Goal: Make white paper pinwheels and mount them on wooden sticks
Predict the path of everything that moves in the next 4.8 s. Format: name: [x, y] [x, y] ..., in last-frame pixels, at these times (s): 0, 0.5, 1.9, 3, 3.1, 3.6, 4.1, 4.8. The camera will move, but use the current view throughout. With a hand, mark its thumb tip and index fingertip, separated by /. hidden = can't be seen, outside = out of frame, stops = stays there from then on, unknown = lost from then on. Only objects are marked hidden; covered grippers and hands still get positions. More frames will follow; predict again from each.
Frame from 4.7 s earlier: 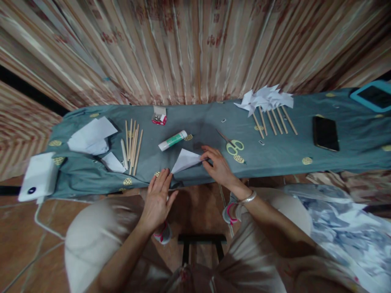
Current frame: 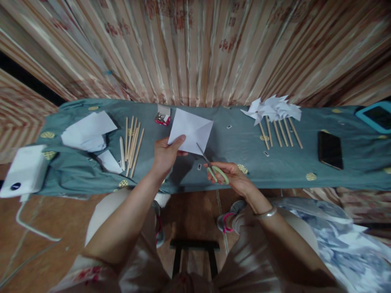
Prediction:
creased white paper square: [191, 132] [190, 132] [193, 137] [186, 133] [190, 134] [206, 155] [206, 140] [185, 130]
green-handled scissors: [210, 165] [210, 166] [210, 164] [217, 165] [225, 157] [230, 148] [228, 148] [215, 161]
left hand: [188, 135]/[186, 139] [188, 135]/[185, 139] [192, 140]/[189, 143] [185, 137]/[182, 139] [188, 139]/[185, 142] [202, 157]/[197, 158] [207, 153]/[206, 147] [189, 142]/[183, 141]
right hand: [213, 176]/[205, 167] [211, 176]/[206, 167] [210, 173]/[204, 167] [219, 171]/[210, 167] [228, 159]/[217, 158] [221, 158]/[223, 150] [216, 152]/[222, 148] [211, 165]/[207, 162]

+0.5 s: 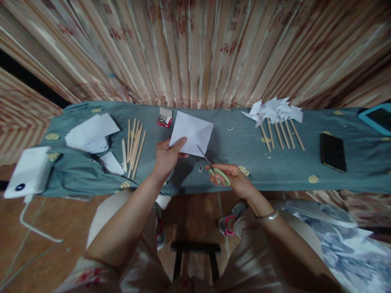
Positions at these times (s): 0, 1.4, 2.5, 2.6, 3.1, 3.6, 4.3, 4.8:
creased white paper square: [191, 134] [195, 139] [188, 135] [192, 136] [208, 157] [208, 142] [187, 132] [188, 135]
green-handled scissors: [212, 168] [212, 166] [219, 167] [227, 158] [232, 150] [230, 150] [217, 163] [213, 169]
left hand: [189, 137]/[187, 141] [193, 142]/[190, 145] [187, 139]/[183, 141] [190, 141]/[186, 144] [204, 158]/[198, 160] [209, 155]/[208, 149] [191, 143]/[184, 143] [192, 145]/[186, 146]
right hand: [213, 177]/[207, 169] [212, 175]/[205, 169] [221, 173]/[212, 169] [229, 161]/[219, 160] [222, 159]/[224, 152] [218, 154]/[223, 150] [213, 167]/[208, 164] [212, 178]/[205, 174]

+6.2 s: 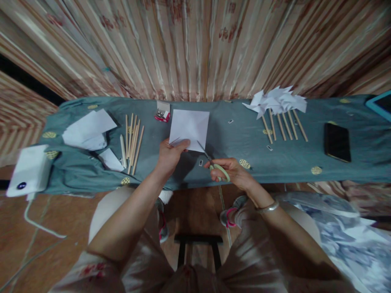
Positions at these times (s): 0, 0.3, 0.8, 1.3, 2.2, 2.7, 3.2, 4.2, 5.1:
creased white paper square: [189, 129] [191, 132] [192, 131] [193, 133] [196, 135] [196, 135] [196, 135] [201, 140] [209, 147]
green-handled scissors: [212, 163] [213, 164] [213, 164] [212, 163] [212, 162] [212, 163] [212, 162] [234, 146] [237, 142]
left hand: [192, 141]/[186, 142] [193, 143]/[187, 144] [194, 143]/[188, 144] [195, 144]/[189, 146] [197, 146]/[192, 146] [198, 147]/[192, 147] [198, 147]/[192, 147] [199, 152]/[194, 151] [201, 152]/[200, 144]
right hand: [210, 173]/[206, 169] [210, 173]/[205, 169] [210, 174]/[205, 169] [209, 174]/[205, 169] [210, 172]/[205, 169] [209, 172]/[205, 169] [209, 172]/[205, 168] [230, 150]/[226, 150] [226, 150]/[229, 144]

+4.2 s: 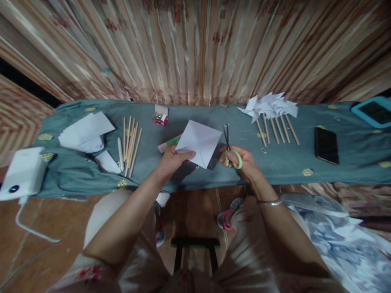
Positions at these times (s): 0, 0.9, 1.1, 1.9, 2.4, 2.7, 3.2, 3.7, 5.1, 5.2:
creased white paper square: [198, 143] [205, 150] [204, 146] [191, 138] [183, 133] [186, 135] [187, 136] [186, 135] [190, 138] [190, 138]
green-handled scissors: [229, 149] [232, 145] [232, 144] [220, 150] [209, 170] stops
left hand: [196, 155]/[191, 153] [197, 154]/[197, 148] [195, 146]/[195, 143] [188, 139]/[188, 138] [179, 132]/[181, 134] [184, 135]/[184, 135] [185, 136]/[185, 136] [185, 135]/[184, 136] [189, 139]/[187, 139] [189, 139]/[187, 139]
right hand: [226, 153]/[222, 153] [222, 153]/[225, 147] [219, 152]/[223, 147] [208, 153]/[211, 152] [205, 176]/[203, 176] stops

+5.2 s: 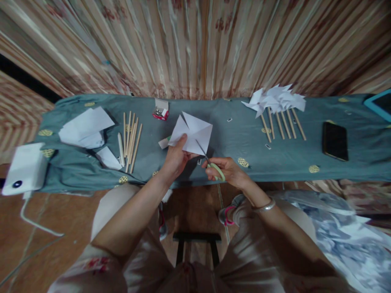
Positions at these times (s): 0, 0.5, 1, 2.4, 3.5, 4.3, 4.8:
creased white paper square: [191, 133] [193, 135] [194, 135] [188, 131] [204, 145] [196, 130] [179, 124]
green-handled scissors: [210, 163] [210, 163] hidden [211, 165] [234, 143] [219, 142] [207, 158]
left hand: [190, 134]/[188, 135] [190, 135]/[189, 135] [191, 136]/[191, 136] [185, 132]/[185, 132] [203, 142]/[200, 139] [197, 133]/[193, 131] [176, 127]/[179, 125]

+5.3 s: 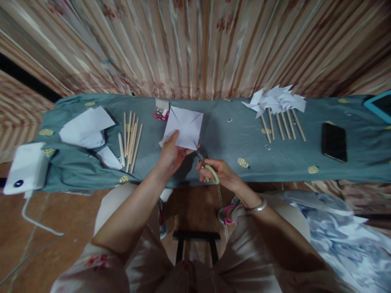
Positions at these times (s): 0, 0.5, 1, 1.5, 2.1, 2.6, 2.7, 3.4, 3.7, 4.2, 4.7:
creased white paper square: [183, 128] [186, 129] [186, 129] [186, 129] [188, 130] [190, 132] [190, 132] [191, 133] [191, 133] [183, 129] [202, 143]
green-handled scissors: [205, 164] [205, 163] [205, 163] [203, 163] [204, 163] [204, 162] [204, 162] [204, 162] [204, 161] [217, 159] [235, 143]
left hand: [180, 129]/[186, 128] [183, 130]/[189, 129] [183, 130]/[189, 128] [181, 133]/[188, 128] [183, 134]/[190, 132] [185, 136]/[192, 134] [185, 136]/[192, 133] [186, 136]/[193, 134] [186, 137]/[192, 134] [179, 133]/[180, 131] [204, 148]/[205, 143]
right hand: [198, 171]/[199, 173] [199, 170]/[199, 171] [199, 171]/[199, 172] [198, 173]/[199, 171] [196, 173]/[199, 170] [196, 173]/[199, 170] [197, 172]/[199, 170] [197, 171]/[198, 168] [196, 172]/[199, 167] [211, 167]/[215, 158] [235, 150]/[239, 144]

